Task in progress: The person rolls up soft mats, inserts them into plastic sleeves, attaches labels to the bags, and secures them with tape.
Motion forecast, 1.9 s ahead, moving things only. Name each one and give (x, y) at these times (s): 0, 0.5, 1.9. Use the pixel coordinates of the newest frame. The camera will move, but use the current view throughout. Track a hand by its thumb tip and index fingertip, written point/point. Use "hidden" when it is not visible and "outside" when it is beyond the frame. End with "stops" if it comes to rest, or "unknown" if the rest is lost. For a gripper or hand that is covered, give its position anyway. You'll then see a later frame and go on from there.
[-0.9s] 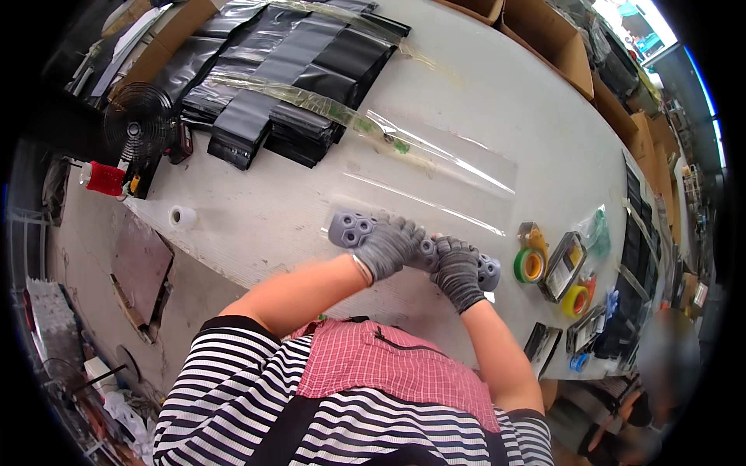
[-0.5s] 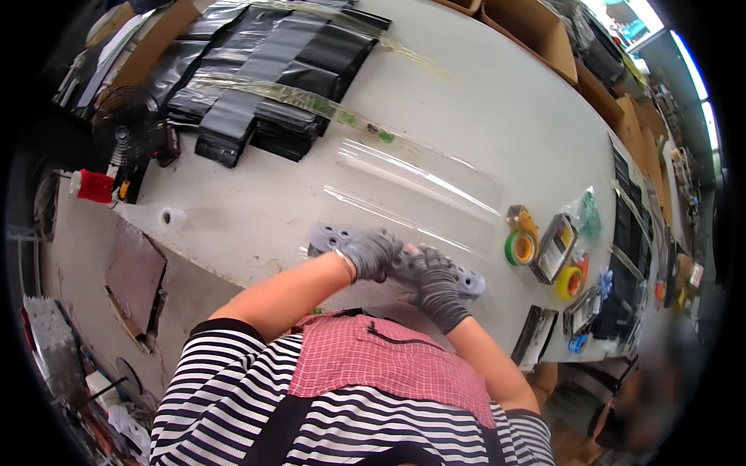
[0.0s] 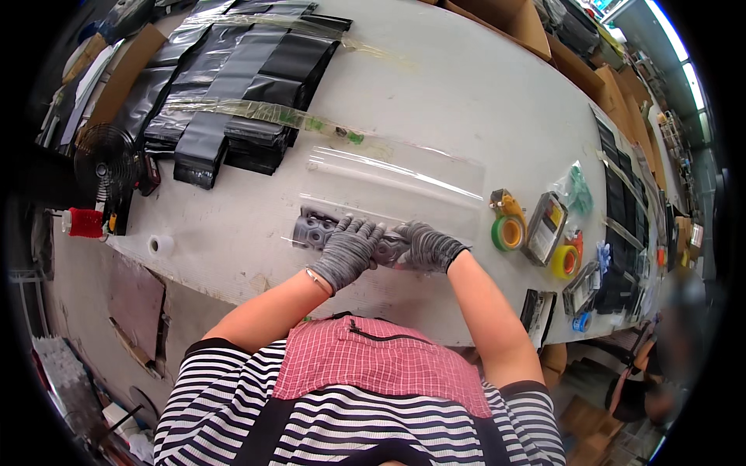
gray perforated soft mat: (378, 243) (388, 232) (373, 249)
left hand: (373, 265)/(380, 226) (374, 247)/(378, 220) (350, 265)/(366, 224)
right hand: (398, 270)/(392, 233) (401, 272)/(397, 247) (409, 282)/(417, 248)

